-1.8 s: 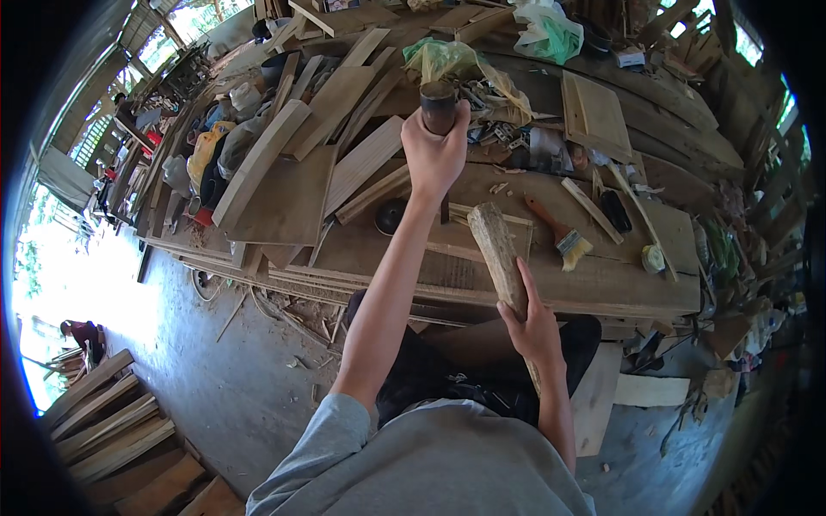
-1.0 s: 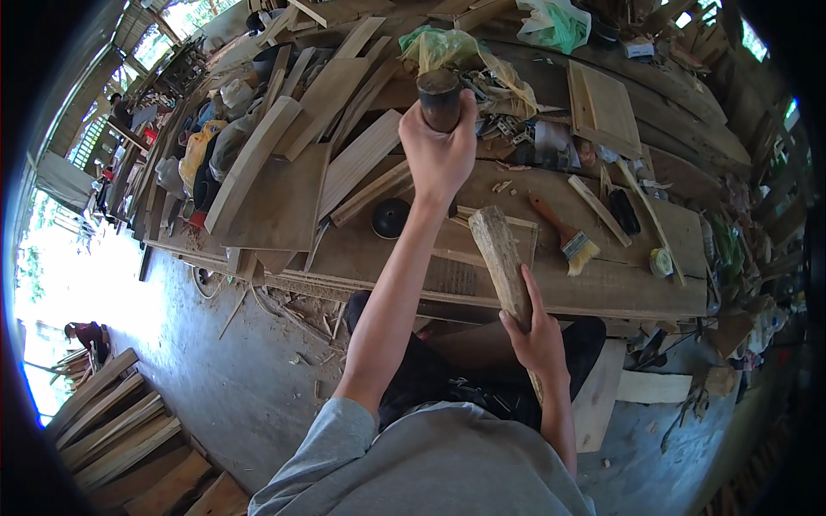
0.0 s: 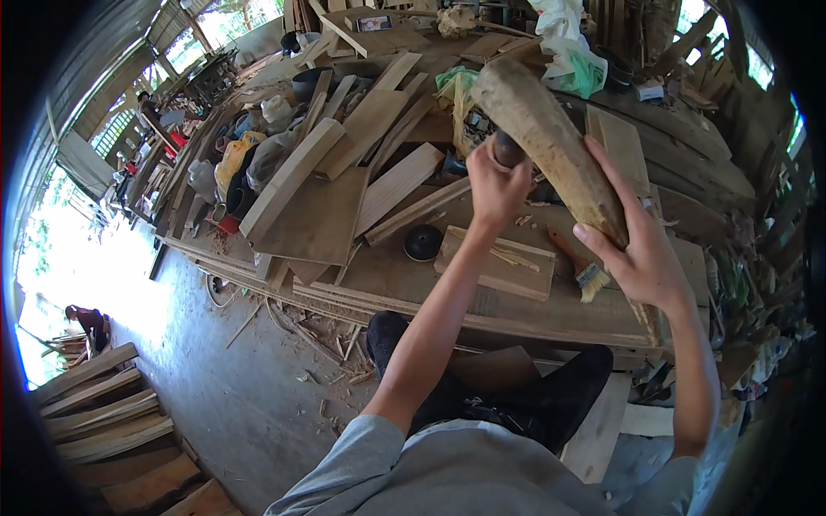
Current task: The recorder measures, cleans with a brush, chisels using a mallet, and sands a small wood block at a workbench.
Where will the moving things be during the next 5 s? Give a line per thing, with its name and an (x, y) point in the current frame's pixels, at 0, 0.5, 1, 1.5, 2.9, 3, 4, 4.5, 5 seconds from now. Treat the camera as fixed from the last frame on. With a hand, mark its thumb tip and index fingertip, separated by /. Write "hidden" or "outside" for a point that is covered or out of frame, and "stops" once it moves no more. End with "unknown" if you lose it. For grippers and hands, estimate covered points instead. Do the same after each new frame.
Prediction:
wood-handled chisel: (506, 155) (497, 162) (499, 161) (499, 161) (500, 161) (499, 158) (511, 163) (490, 156) (478, 158)
rough wooden club mallet: (578, 178) (583, 164) (559, 152) (616, 148) (614, 115) (551, 161) (613, 153) (582, 220) (534, 311)
left hand: (523, 150)/(517, 155) (520, 154)/(512, 163) (527, 154)/(519, 157) (525, 150)/(512, 162) (520, 154)/(510, 155) (519, 153)/(510, 153) (529, 161)/(522, 158) (513, 158)/(507, 158) (504, 142)/(492, 162)
right hand: (591, 216)/(597, 140) (581, 195)/(585, 115) (571, 194)/(562, 111) (581, 162)/(586, 58) (584, 164)/(610, 73) (568, 189)/(581, 101) (616, 191)/(637, 109) (581, 260)/(610, 189) (529, 336)/(552, 294)

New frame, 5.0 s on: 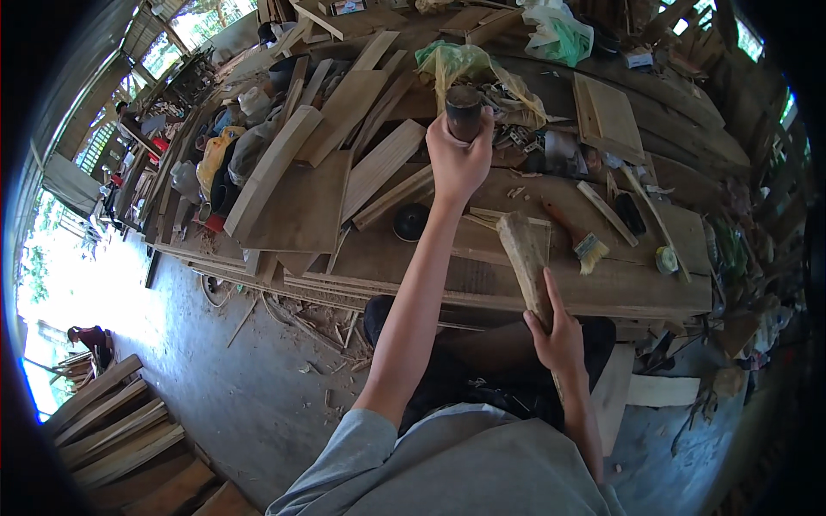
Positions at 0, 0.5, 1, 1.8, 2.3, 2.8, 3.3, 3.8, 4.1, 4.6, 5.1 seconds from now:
wood-handled chisel: (463, 129) (427, 137) (387, 176) (454, 143) (469, 120) (472, 120) (489, 124) (495, 126) (499, 126) (494, 127) (505, 131)
rough wooden club mallet: (533, 286) (529, 280) (528, 277) (527, 276) (662, 88) (559, 70) (551, 88) (542, 92) (606, 17) (564, 104) (546, 110)
left hand: (490, 111)/(478, 132) (449, 107)/(443, 127) (346, 127)/(343, 142) (467, 94)/(461, 115) (493, 104)/(483, 115) (490, 108)/(482, 119) (506, 114)/(497, 120) (513, 120)/(506, 118) (515, 122)/(506, 125) (515, 121)/(505, 129) (521, 125)/(514, 126)
right hand: (529, 312)/(551, 268) (525, 308)/(545, 261) (522, 304)/(545, 259) (523, 308)/(546, 262) (665, 131)/(683, 77) (547, 90)/(535, 26) (557, 110)/(536, 39) (564, 114)/(544, 34) (598, 67)/outside (577, 148)/(558, 57) (571, 123)/(564, 29)

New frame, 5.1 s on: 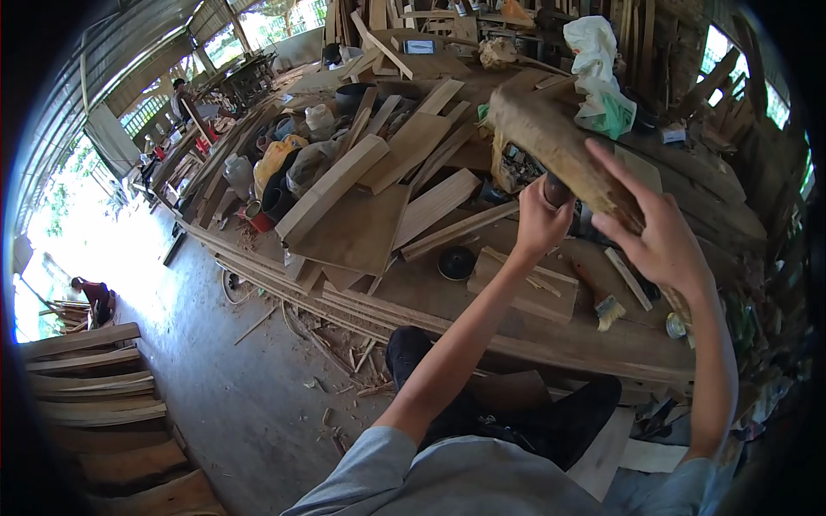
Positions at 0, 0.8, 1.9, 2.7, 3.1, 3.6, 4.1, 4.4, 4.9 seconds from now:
wood-handled chisel: (554, 195) (561, 195) (559, 196) (522, 198) (464, 227) (487, 222) (532, 189) (544, 188) (557, 191)
rough wooden club mallet: (596, 183) (690, 146) (693, 193) (568, 325) (565, 322) (567, 324) (568, 330) (570, 328) (616, 294)
left hand: (568, 191)/(562, 191) (578, 188)/(565, 201) (578, 191)/(567, 200) (539, 174)/(534, 191) (438, 175)/(437, 188) (462, 164)/(463, 183) (552, 164)/(548, 181) (564, 169)/(556, 190) (570, 176)/(559, 193)
right hand: (612, 196)/(618, 122) (672, 179)/(693, 109) (674, 178)/(693, 113) (560, 347)/(583, 307) (558, 346)/(580, 306) (559, 345)/(583, 307) (560, 349)/(584, 311) (562, 348)/(588, 311) (603, 310)/(630, 270)

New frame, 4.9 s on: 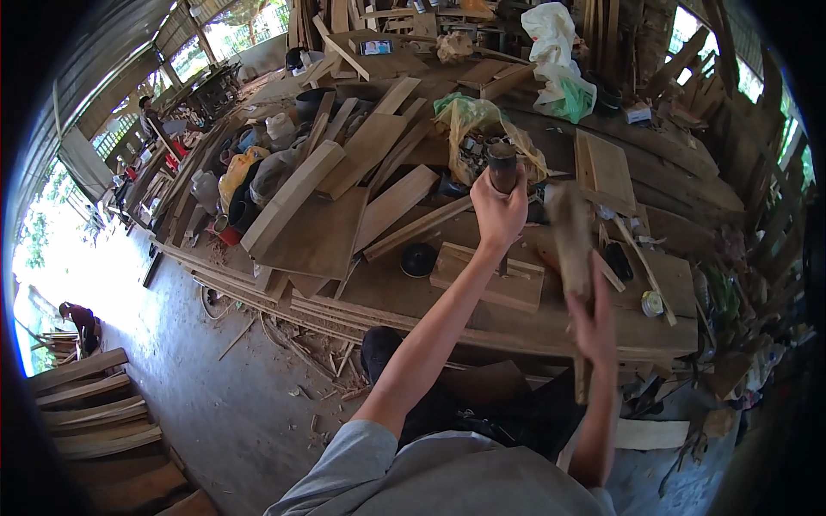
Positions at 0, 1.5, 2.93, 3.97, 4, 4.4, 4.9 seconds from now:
wood-handled chisel: (503, 181) (518, 196) (456, 223) (491, 213) stops
rough wooden club mallet: (577, 277) (578, 297) (607, 299) (609, 290) stops
small rectangular wood block: (496, 280) (496, 280) (496, 280) (498, 302) (500, 299) (491, 290) (496, 289)
orange-handled paintbrush: (547, 257) (547, 257) (547, 257) (547, 257) (547, 257) (540, 287) (584, 255)
left hand: (516, 164)/(507, 182) (537, 193)/(528, 200) (424, 200)/(439, 213) (502, 332)/(487, 272) (503, 330)/(488, 269) (484, 318)/(453, 252) (471, 318)/(441, 259)
right hand: (566, 294)/(590, 252) (579, 314)/(603, 282) (603, 309)/(618, 292) (564, 297)/(576, 286) (567, 297)/(579, 286) (534, 287)/(541, 282) (578, 256)/(588, 251)

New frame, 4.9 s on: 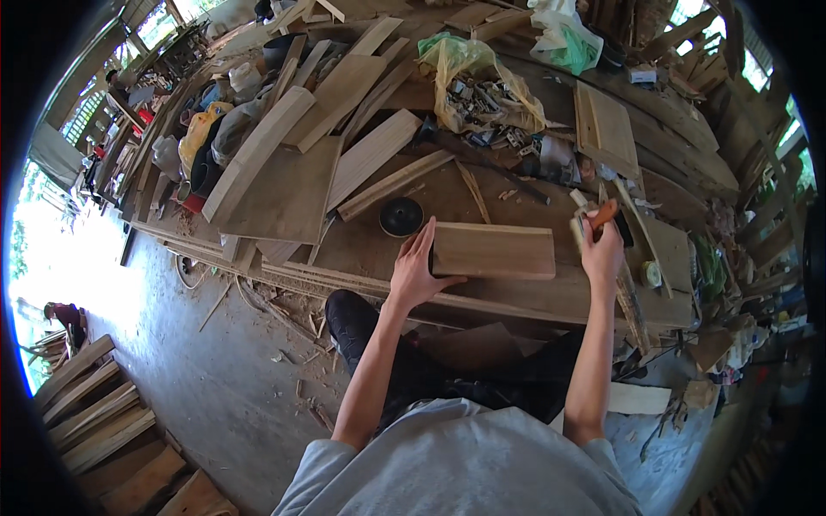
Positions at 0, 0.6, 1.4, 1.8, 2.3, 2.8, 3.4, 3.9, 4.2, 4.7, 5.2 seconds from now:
small rectangular wood block: (493, 252) (483, 255) (480, 256) (469, 251) (469, 249) (482, 254) (479, 251) (476, 247) (467, 247) (473, 246) (473, 243)
orange-handled paintbrush: (595, 223) (592, 256) stops
round black sanding disc: (401, 217) (401, 217) (496, 246) (528, 263) (526, 260) (463, 238) (435, 237) (495, 264) (529, 262) (513, 230) (530, 267)
left hand: (463, 281)/(430, 214) (420, 249)/(393, 205) (498, 247)/(495, 226) (521, 248)/(531, 232) (524, 255)/(536, 243) (476, 255)/(489, 236) (441, 248)/(453, 234) (494, 264)/(508, 253) (532, 262)/(540, 252) (522, 243)/(529, 233) (524, 254)/(531, 244)
right hand: (583, 220)/(593, 215) (555, 283)/(580, 262) (496, 284)/(545, 231) (498, 287)/(541, 231) (498, 285)/(542, 232) (494, 285)/(539, 231) (497, 282)/(540, 229) (500, 287)/(540, 230) (500, 284)/(554, 227) (498, 285)/(541, 230) (501, 284)/(541, 231)

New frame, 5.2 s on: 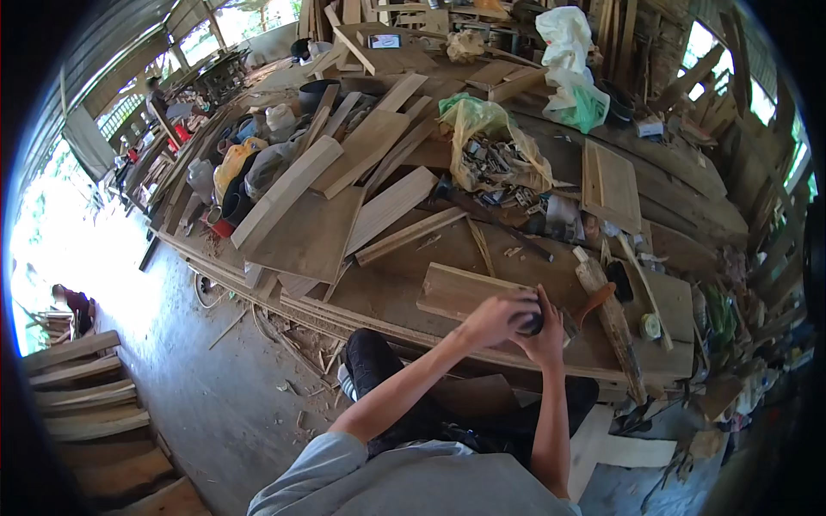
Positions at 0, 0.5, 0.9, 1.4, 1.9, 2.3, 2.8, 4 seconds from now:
round black sanding disc: (525, 319) (504, 302) (480, 288) (454, 301) (472, 304) (486, 299) (521, 316) (504, 287)
left hand: (520, 307)/(527, 297) (508, 312)/(517, 303) (489, 300)/(498, 289) (454, 303)/(463, 292) (474, 307)/(486, 298) (492, 302)/(501, 290) (521, 308)/(529, 296) (513, 304)/(522, 294)

